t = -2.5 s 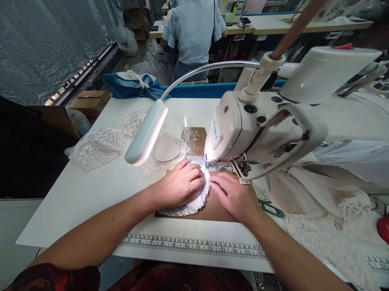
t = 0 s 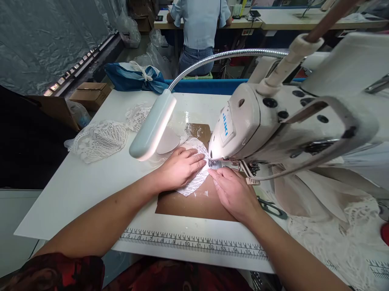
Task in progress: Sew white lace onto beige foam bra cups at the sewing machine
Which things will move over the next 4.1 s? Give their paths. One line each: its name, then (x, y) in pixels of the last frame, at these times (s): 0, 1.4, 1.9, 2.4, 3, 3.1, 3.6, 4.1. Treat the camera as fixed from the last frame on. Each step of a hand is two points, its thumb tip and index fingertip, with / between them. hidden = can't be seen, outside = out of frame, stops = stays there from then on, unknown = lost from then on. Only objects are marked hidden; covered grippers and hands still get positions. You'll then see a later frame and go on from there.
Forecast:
beige foam bra cup with white lace: (192, 164) (190, 158) (188, 155) (189, 153) (188, 149) (187, 147) (186, 164) (187, 161)
left hand: (199, 171)/(207, 162) (204, 182)/(209, 168) (204, 181)/(208, 165) (202, 177)/(210, 170) (202, 173)/(207, 163) (202, 174)/(205, 160) (207, 191)/(208, 178) (206, 186)/(210, 174)
right hand: (218, 179)/(208, 170) (222, 183)/(210, 172) (221, 190)/(208, 184) (222, 185)/(209, 177) (224, 183)/(210, 173) (223, 183)/(210, 172) (222, 193)/(214, 185) (218, 198)/(211, 195)

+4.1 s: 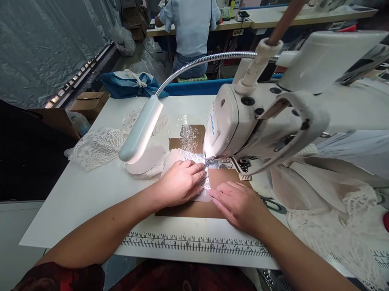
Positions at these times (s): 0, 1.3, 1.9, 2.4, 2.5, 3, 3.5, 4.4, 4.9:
beige foam bra cup with white lace: (184, 162) (181, 150) (176, 151) (168, 187) (169, 186) (175, 180) (171, 200) (187, 224) (185, 214)
black thread snips: (273, 205) (273, 205) (273, 205) (273, 205) (273, 205) (273, 205) (252, 193) (217, 176) (219, 180)
left hand: (203, 186)/(207, 173) (194, 168)/(198, 158) (192, 168)/(193, 157) (186, 217)/(194, 214) (191, 226)/(197, 211) (192, 235)/(198, 209) (177, 198)/(184, 171) (196, 196)/(197, 189) (176, 182)/(179, 162)
right hand: (215, 196)/(210, 194) (213, 181)/(206, 171) (210, 183)/(205, 173) (219, 185)/(209, 174) (218, 188)/(206, 176) (218, 188)/(206, 180) (252, 195)/(242, 182) (202, 190)/(205, 186) (205, 187)/(212, 192)

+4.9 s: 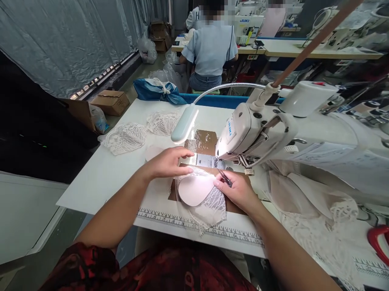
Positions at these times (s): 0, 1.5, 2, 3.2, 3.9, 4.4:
beige foam bra cup with white lace: (199, 194) (199, 208) (203, 204) (222, 219) (227, 219) (227, 219)
beige foam bra cup with white lace: (156, 154) (156, 154) (156, 154) (175, 173) (188, 192) (193, 200)
black thread snips: (225, 179) (216, 185) (219, 178) (217, 199) (221, 181) (222, 181)
left hand: (192, 171)/(195, 157) (209, 192)/(213, 188) (196, 183)/(207, 173) (188, 163)/(185, 162) (198, 174)/(198, 171) (211, 184)/(206, 186)
right hand: (214, 180)/(219, 186) (208, 185)/(207, 175) (208, 184)/(210, 181) (222, 199)/(210, 200) (211, 183)/(213, 187) (213, 182)/(209, 179)

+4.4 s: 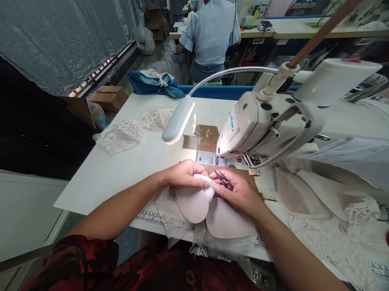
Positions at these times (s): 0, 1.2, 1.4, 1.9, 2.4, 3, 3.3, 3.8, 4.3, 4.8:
beige foam bra cup with white lace: (229, 223) (229, 223) (229, 223) (229, 223) (229, 223) (229, 223) (229, 223) (229, 223) (226, 212) (142, 115)
beige foam bra cup with white lace: (192, 201) (195, 203) (189, 195) (196, 199) (196, 200) (195, 204) (195, 203) (193, 202) (188, 200) (115, 126)
black thread snips: (224, 180) (222, 180) (222, 184) (219, 178) (216, 179) (216, 180) (216, 177) (234, 185) (264, 219) (259, 225)
left hand: (211, 185)/(206, 186) (194, 194)/(201, 186) (188, 179)/(191, 173) (208, 183)/(205, 177) (210, 182)/(208, 184) (213, 187)/(198, 187) (209, 180)/(210, 183) (193, 151)/(199, 167) (183, 189)/(185, 189) (103, 121)/(107, 115)
right hand: (213, 183)/(209, 179) (211, 180)/(209, 184) (211, 183)/(212, 192) (210, 178)/(209, 182) (216, 181)/(211, 177) (210, 181)/(209, 182) (211, 180)/(208, 175) (223, 188)/(227, 189) (245, 208)/(244, 199) (164, 133)/(155, 118)

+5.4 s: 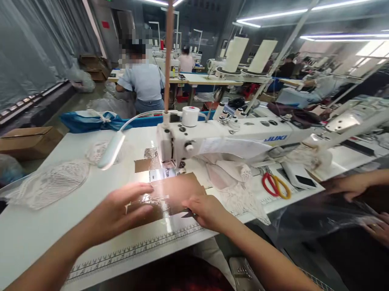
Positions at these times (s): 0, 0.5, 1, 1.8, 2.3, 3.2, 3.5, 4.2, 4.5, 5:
black thread snips: (190, 214) (243, 179) (217, 190) (157, 216) (155, 210) (216, 194) stops
beige foam bra cup with loose lace: hidden (233, 189) (234, 191) (108, 265) (95, 279) (55, 235) stops
beige foam bra cup with loose lace: hidden hidden (227, 169) (123, 211) (125, 216) (152, 214) (167, 214) outside (192, 286) (207, 272)
left hand: (147, 207)/(153, 191) (237, 171)/(232, 169) (236, 183)/(231, 193) (124, 245)/(130, 225) (109, 250)/(126, 218) (148, 240)/(152, 239) (147, 257)/(154, 248) outside/(160, 263) (177, 272)/(175, 260) (200, 269)/(184, 209)
right hand: (195, 209)/(184, 205) (246, 181)/(244, 179) (247, 181)/(235, 179) (150, 225)/(146, 219) (147, 218)/(147, 213) (149, 214)/(145, 208) (169, 207)/(169, 196) outside outside (206, 270)/(195, 269)

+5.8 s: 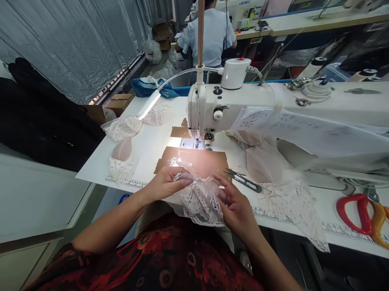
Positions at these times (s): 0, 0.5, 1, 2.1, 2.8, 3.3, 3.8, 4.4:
beige foam bra cup with loose lace: (201, 200) (181, 201) (167, 183) (167, 191) (171, 189) (173, 184) (174, 147) (180, 165)
left hand: (192, 183)/(191, 185) (179, 192)/(176, 194) (142, 181)/(169, 176) (165, 189)/(172, 182) (170, 190)/(174, 183) (177, 167)/(172, 173) (192, 153)/(187, 157) (189, 153)/(192, 155)
right hand: (212, 196)/(210, 174) (189, 192)/(183, 196) (176, 179)/(174, 180) (170, 181)/(174, 187) (176, 178)/(179, 185) (181, 168)/(184, 175) (201, 156)/(197, 158) (202, 162)/(196, 163)

